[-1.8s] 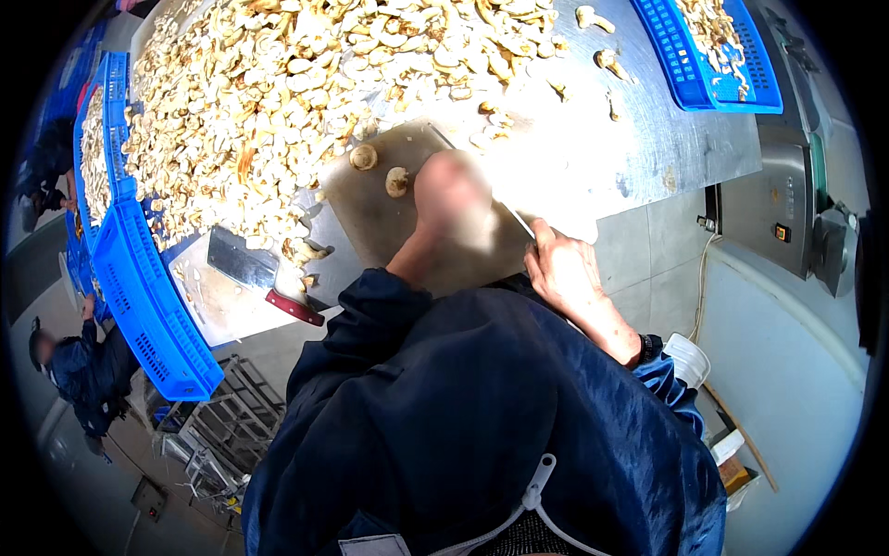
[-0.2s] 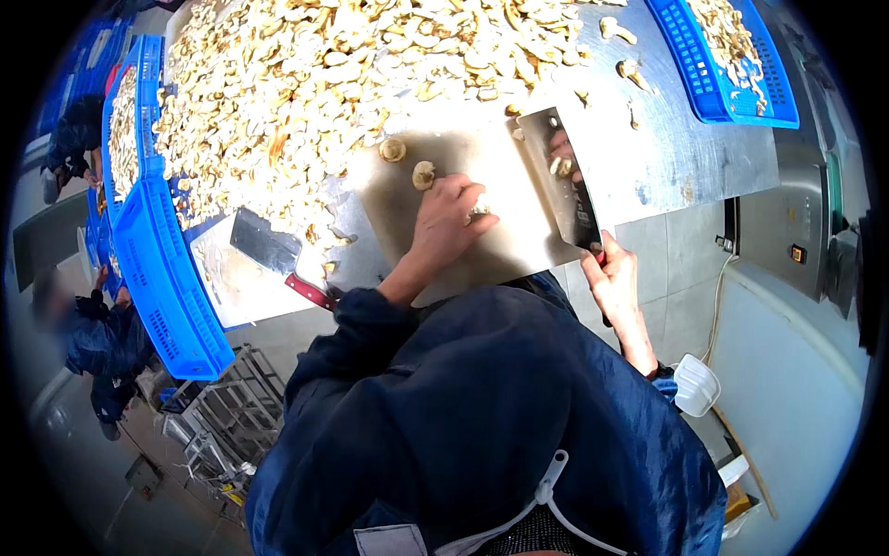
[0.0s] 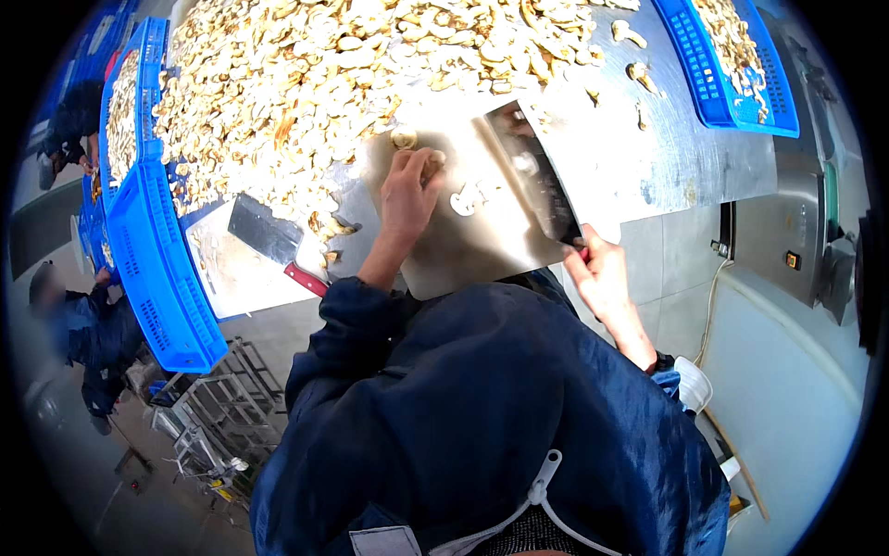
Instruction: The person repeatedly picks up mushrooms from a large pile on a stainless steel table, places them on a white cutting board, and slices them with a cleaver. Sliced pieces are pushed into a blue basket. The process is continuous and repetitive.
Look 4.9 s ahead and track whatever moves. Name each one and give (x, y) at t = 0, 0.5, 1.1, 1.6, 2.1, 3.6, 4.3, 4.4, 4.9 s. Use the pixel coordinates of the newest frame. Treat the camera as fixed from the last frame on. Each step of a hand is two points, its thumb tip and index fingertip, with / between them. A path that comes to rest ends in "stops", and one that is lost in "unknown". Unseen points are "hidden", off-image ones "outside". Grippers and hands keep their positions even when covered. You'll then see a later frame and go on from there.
red-handled cleaver: (535, 174) (499, 229) (483, 205) (474, 219) (489, 194) (479, 201) (463, 187) (457, 183) (453, 183)
round mushroom with stubby stem: (435, 163) (447, 181) (452, 180) (443, 184) (453, 180) hidden hidden hidden hidden
round tan mushroom cap: (404, 138) (404, 138) (404, 138) (404, 138) (404, 138) (441, 170) stops
left hand: (440, 174)/(429, 155) (447, 195)/(427, 187) (449, 188)/(437, 184) (449, 190)/(438, 188) (445, 186)/(434, 180) (435, 177)/(425, 178) stops
right hand: (568, 249)/(578, 249) (543, 288)/(546, 278) (523, 267)/(530, 256) (522, 266)/(525, 254) (526, 252)/(531, 243) (523, 262)/(529, 250) (507, 250)/(512, 233) (500, 244)/(504, 224) (498, 245)/(504, 229)

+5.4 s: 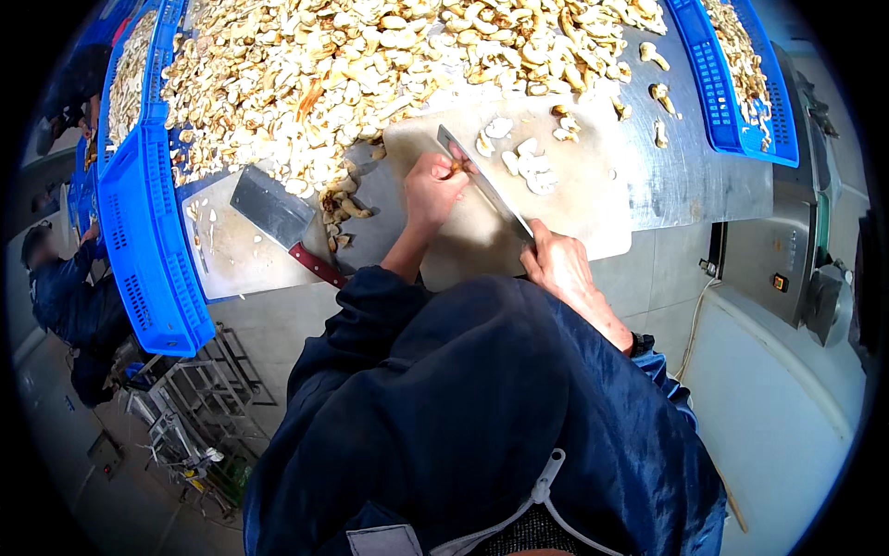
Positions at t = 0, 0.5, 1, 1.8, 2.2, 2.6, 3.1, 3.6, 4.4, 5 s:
red-handled cleaver: (485, 185) (527, 164) (637, 197) (512, 185) (505, 183) (504, 174) (508, 167) (499, 169) (545, 163) (586, 170)
small mushroom piece: hidden hidden hidden (457, 157) (462, 144) (461, 137) (470, 137) (464, 135) (448, 156) (467, 129)
left hand: (464, 171)/(453, 167) (469, 175)/(457, 157) (548, 144)/(555, 122) (463, 173)/(452, 156) (462, 158)/(457, 157) (464, 149)/(448, 143) (467, 143)/(451, 143) (470, 145)/(452, 146) (437, 147)/(439, 147) (478, 138)/(464, 116)
right hand: (528, 249)/(530, 231) (555, 236)/(560, 230) (626, 262)/(626, 262) (542, 252)/(548, 248) (535, 248)/(543, 241) (532, 239)/(539, 231) (528, 240)/(535, 236) (525, 239)/(532, 227) (560, 241)/(561, 237) (592, 242)/(593, 246)

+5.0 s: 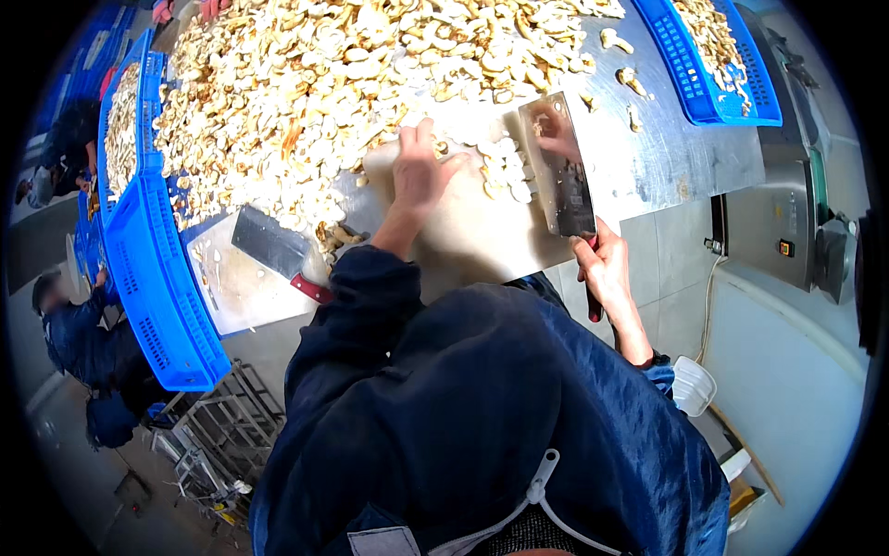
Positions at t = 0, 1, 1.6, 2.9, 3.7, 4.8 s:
red-handled cleaver: (560, 167) (599, 176) (589, 163) (468, 186) (456, 177) (457, 177)
long-stemmed mushroom: hidden hidden (455, 153) (445, 181) stops
left hand: (454, 152)/(438, 134) (559, 48)/(563, 32) (444, 138)/(456, 144) (445, 184)/(431, 182) stops
right hand: (576, 237)/(578, 241) (612, 241)/(609, 235) (608, 232)/(605, 228) (512, 245)/(518, 237) (500, 236)/(504, 222) (506, 235)/(508, 220)

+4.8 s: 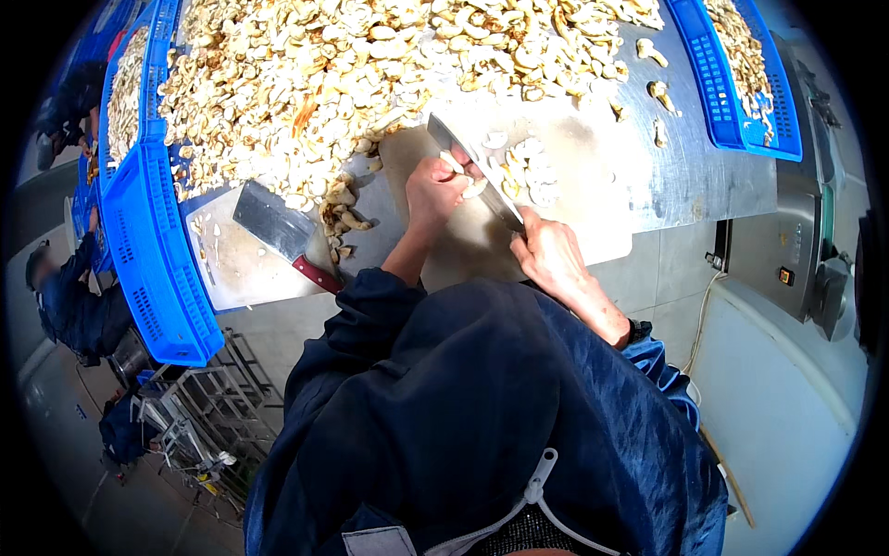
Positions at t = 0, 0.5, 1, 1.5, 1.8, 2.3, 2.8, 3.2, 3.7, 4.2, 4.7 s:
red-handled cleaver: (476, 172) (523, 144) (527, 182) (527, 185) (509, 191) (494, 197) (489, 210) (506, 213) (497, 209) (597, 176) (561, 185)
left hand: (462, 178)/(452, 171) (443, 186)/(436, 179) (451, 190)/(441, 173) (453, 191)/(465, 178) (450, 204)/(454, 196) (458, 194)/(456, 196) (465, 193)/(455, 193) (467, 196)/(453, 194) (468, 199)/(453, 196) (476, 203)/(446, 164) (545, 203)/(524, 138)
right hand: (521, 237)/(524, 222) (543, 210)/(545, 198) (554, 254)/(563, 253) (559, 257)/(567, 255) (546, 262)/(547, 250) (533, 261)/(536, 248) (540, 270)/(547, 262) (569, 266)/(573, 256) (552, 260)/(556, 249) (607, 246)/(605, 247) (557, 236)/(552, 245)

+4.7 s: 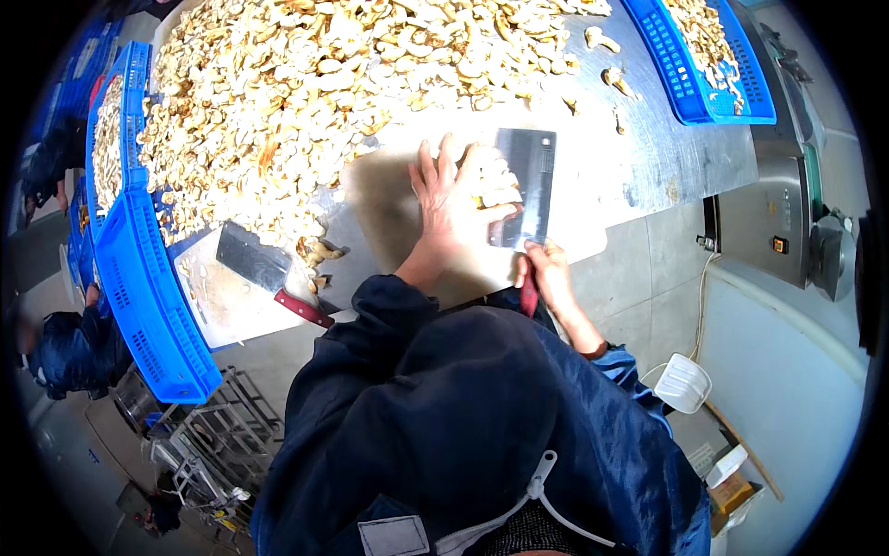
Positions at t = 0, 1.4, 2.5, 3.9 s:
red-handled cleaver: (525, 190) (49, 172) (398, 196) (482, 167)
bunch of white mushroom slices: (493, 181) (58, 196) hidden hidden
left hand: (509, 211)/(478, 149) (44, 201)/(46, 204) (249, 406)/(244, 406) (176, 213)/(170, 225)
right hand: (527, 242)/(523, 252) (79, 180)/(96, 178) (452, 249)/(455, 255) (506, 240)/(508, 248)

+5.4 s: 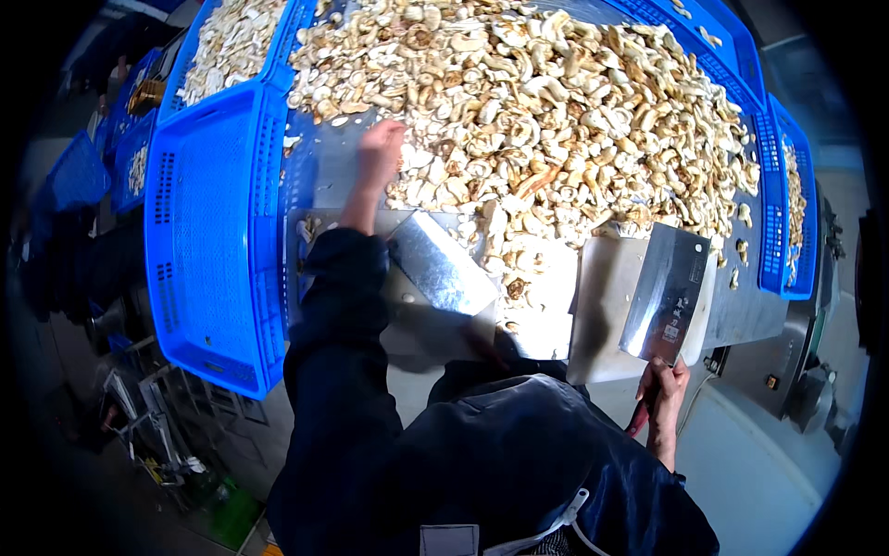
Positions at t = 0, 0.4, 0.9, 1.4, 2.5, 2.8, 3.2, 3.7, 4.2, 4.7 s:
red-handled cleaver: (665, 295) (663, 296) (667, 307) (665, 310) (687, 315) (688, 322) (663, 292) (658, 317) (664, 305) (660, 305)
handful of mushroom scraps: (399, 133) (416, 136) (490, 144) (524, 172) (614, 206) (638, 239) (706, 220) (806, 247) hidden hidden
slender mushroom piece: hidden hidden hidden hidden hidden hidden hidden hidden (609, 240) (634, 283)
left hand: (406, 130)/(399, 122) (418, 109)/(426, 112) (504, 141)/(502, 136) (524, 166)/(533, 147) (618, 180)/(621, 188) (643, 213)/(649, 222) (714, 197)/(721, 205) (813, 241)/(813, 230) (610, 233)/(607, 215) (619, 310)/(630, 292)
right hand: (660, 357)/(653, 360) (658, 355)/(650, 354) (657, 365)/(652, 369) (652, 368)/(648, 371) (678, 362)/(677, 366) (678, 368)/(674, 370) (655, 336)/(654, 343) (661, 338)/(654, 342) (668, 350)/(663, 350) (660, 353)/(656, 354)

